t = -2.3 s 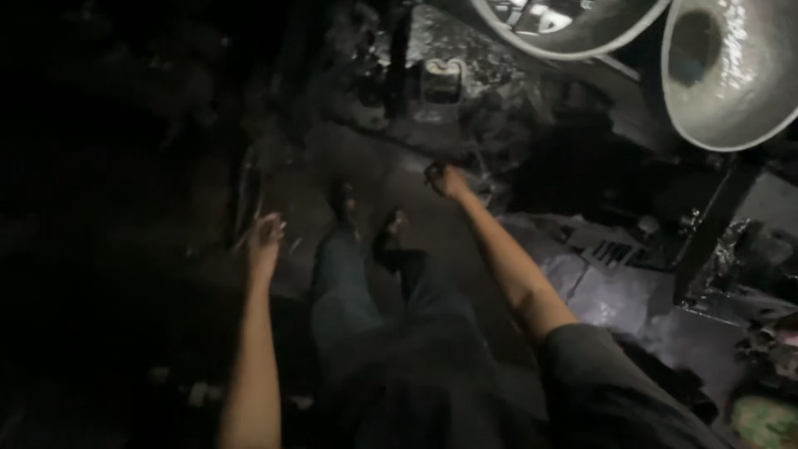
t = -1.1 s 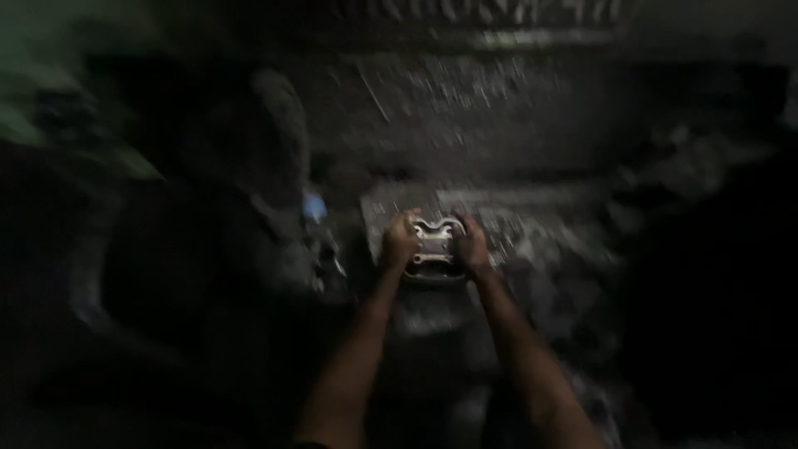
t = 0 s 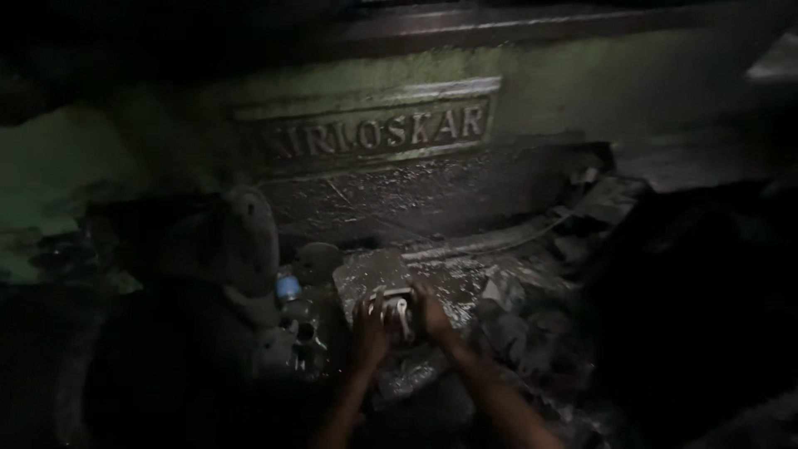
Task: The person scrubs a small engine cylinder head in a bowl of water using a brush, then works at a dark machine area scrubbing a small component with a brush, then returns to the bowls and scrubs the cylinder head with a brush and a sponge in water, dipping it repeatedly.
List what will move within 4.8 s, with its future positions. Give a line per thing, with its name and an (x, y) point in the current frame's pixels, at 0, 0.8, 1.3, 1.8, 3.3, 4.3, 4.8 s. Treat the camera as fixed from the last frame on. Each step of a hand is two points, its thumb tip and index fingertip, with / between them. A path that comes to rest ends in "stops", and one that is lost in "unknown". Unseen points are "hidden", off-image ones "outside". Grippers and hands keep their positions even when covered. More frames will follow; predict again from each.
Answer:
small metal engine cylinder head: (395, 319) (403, 373) (419, 367) (419, 345) (396, 291) stops
left hand: (390, 298)/(382, 278) (384, 328)/(382, 301) (398, 325)/(385, 307) (397, 323)/(400, 300) (386, 294)/(384, 274) stops
right hand: (406, 285)/(403, 269) (407, 324)/(404, 310) (422, 333)/(421, 307) (424, 316)/(421, 299) (409, 267)/(406, 261) stops

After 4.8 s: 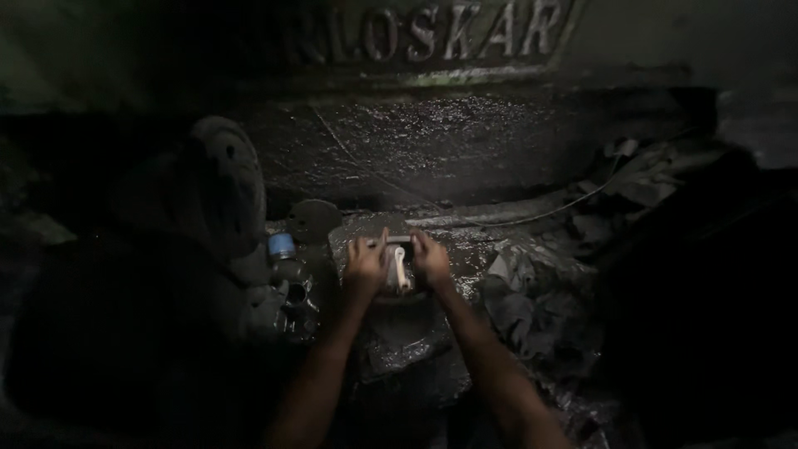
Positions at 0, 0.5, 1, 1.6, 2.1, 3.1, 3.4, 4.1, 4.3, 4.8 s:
small metal engine cylinder head: (398, 267) (398, 268) (400, 268) (403, 304) (404, 313) (402, 300) (399, 265) (401, 303) (404, 324) (407, 331)
left hand: (386, 269)/(385, 248) (388, 270)/(386, 250) (392, 259)/(390, 238) (393, 294)/(393, 280) (393, 290)/(391, 274) (386, 288)/(388, 269) (385, 266)/(384, 248) (390, 282)/(389, 261) (391, 307)/(392, 278) (388, 311)/(394, 281)
right hand: (414, 243)/(412, 236) (410, 249)/(410, 243) (416, 247)/(416, 236) (418, 269)/(415, 266) (418, 284)/(419, 265) (418, 273)/(415, 258) (415, 246)/(414, 239) (417, 269)/(410, 265) (420, 286)/(412, 276) (422, 301)/(417, 283)

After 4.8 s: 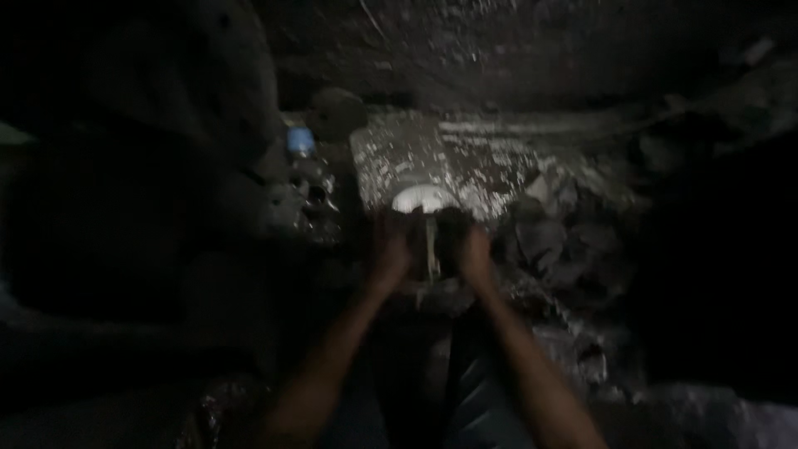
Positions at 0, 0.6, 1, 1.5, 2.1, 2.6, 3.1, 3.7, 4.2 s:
small metal engine cylinder head: (429, 247) (429, 199) (431, 259) (428, 253) (426, 200) (430, 200) (431, 228) (428, 201) (426, 248)
left hand: (411, 224)/(421, 195) (423, 197)/(424, 174) (421, 231)/(420, 204) (412, 226)/(421, 194) (413, 188)/(420, 165) (416, 193)/(419, 176) (414, 209)/(421, 175) (421, 182)/(425, 152) (411, 223)/(414, 193)
right hand: (449, 219)/(446, 200) (449, 175)/(448, 163) (447, 226)/(449, 201) (443, 220)/(450, 202) (444, 178)/(447, 164) (448, 180)/(449, 165) (450, 201)/(449, 187) (446, 172)/(447, 160) (439, 207)/(443, 191)

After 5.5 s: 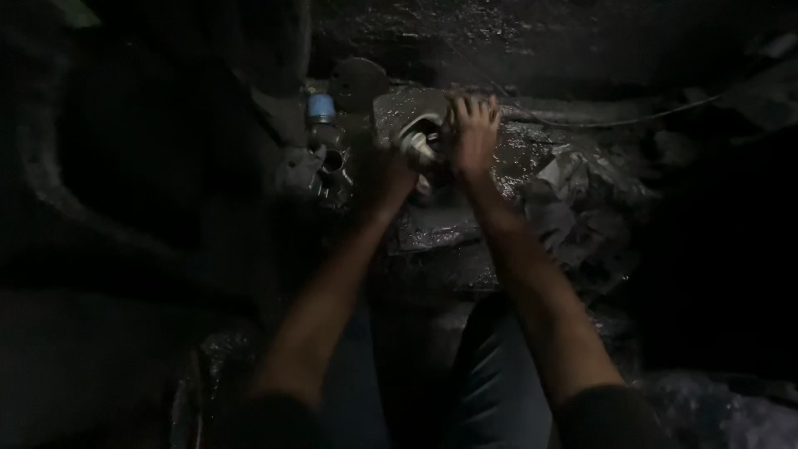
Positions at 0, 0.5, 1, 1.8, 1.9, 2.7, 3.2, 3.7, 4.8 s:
small metal engine cylinder head: (431, 150) (430, 169) (440, 157) (437, 228) (440, 221) (433, 172) (429, 172) (431, 167) (433, 212)
left hand: (420, 147)/(405, 128) (433, 142)/(427, 115) (436, 145)/(435, 113) (423, 192)/(432, 165) (428, 192)/(442, 162) (424, 156)/(424, 138) (427, 158)/(426, 135) (429, 158)/(429, 140) (421, 181)/(422, 163)
right hand: (450, 115)/(459, 91) (429, 165)/(456, 127) (454, 147)/(464, 109) (450, 202)/(466, 167) (455, 196)/(471, 167) (448, 161)/(460, 135) (446, 160)/(457, 137) (448, 159)/(459, 133) (448, 190)/(459, 165)

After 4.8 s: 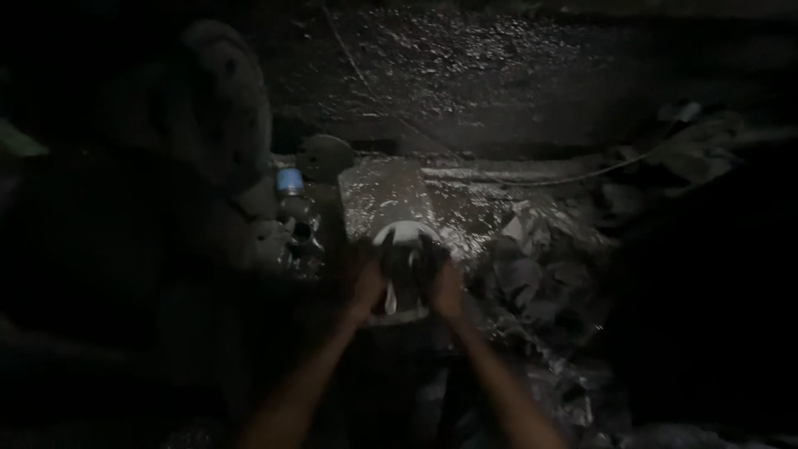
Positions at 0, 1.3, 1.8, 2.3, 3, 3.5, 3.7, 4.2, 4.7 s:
small metal engine cylinder head: (404, 278) (410, 241) (407, 250) (406, 252) (402, 219) (411, 218) (408, 297) (405, 282) (406, 279)
left hand: (390, 249)/(390, 231) (403, 226)/(404, 201) (389, 229)/(396, 210) (400, 232)/(392, 201) (394, 213)/(400, 191) (405, 212)/(407, 185) (400, 268)/(409, 231) (390, 254)/(404, 224) (392, 252)/(396, 244)
right hand: (417, 256)/(425, 231) (422, 228)/(433, 199) (419, 236)/(425, 206) (422, 240)/(426, 213) (413, 217)/(424, 184) (426, 216)/(431, 186) (427, 273)/(426, 242) (420, 258)/(419, 231) (423, 256)/(420, 228)

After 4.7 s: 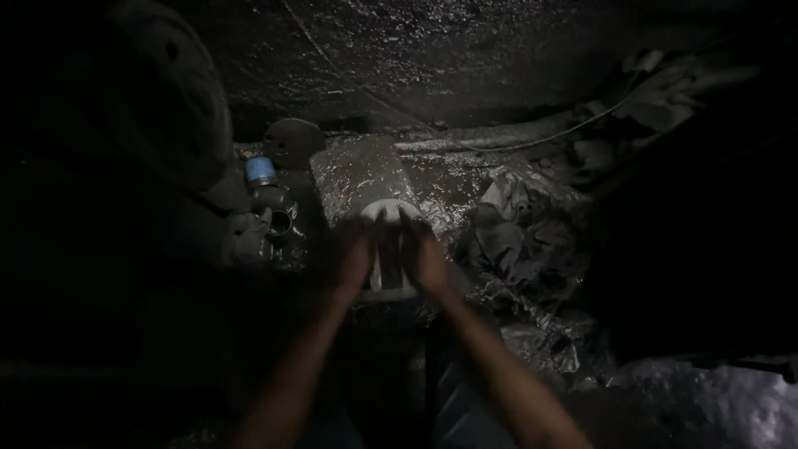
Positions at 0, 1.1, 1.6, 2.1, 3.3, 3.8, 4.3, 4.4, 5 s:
small metal engine cylinder head: (390, 257) (399, 267) (389, 266) (385, 263) (394, 263) (397, 259) (401, 268) (387, 189) (389, 187)
left hand: (373, 231)/(377, 224) (380, 223)/(381, 212) (368, 225)/(378, 231) (369, 237)/(376, 239) (378, 231)/(380, 230) (382, 230)/(391, 220) (374, 231)/(385, 212) (371, 186)/(378, 165) (378, 178)/(378, 155)
right hand: (405, 232)/(399, 205) (412, 239)/(408, 221) (407, 235)/(396, 218) (400, 243)/(392, 218) (410, 238)/(406, 222) (414, 228)/(411, 213) (416, 241)/(411, 218) (406, 167)/(394, 155) (409, 163)/(400, 145)

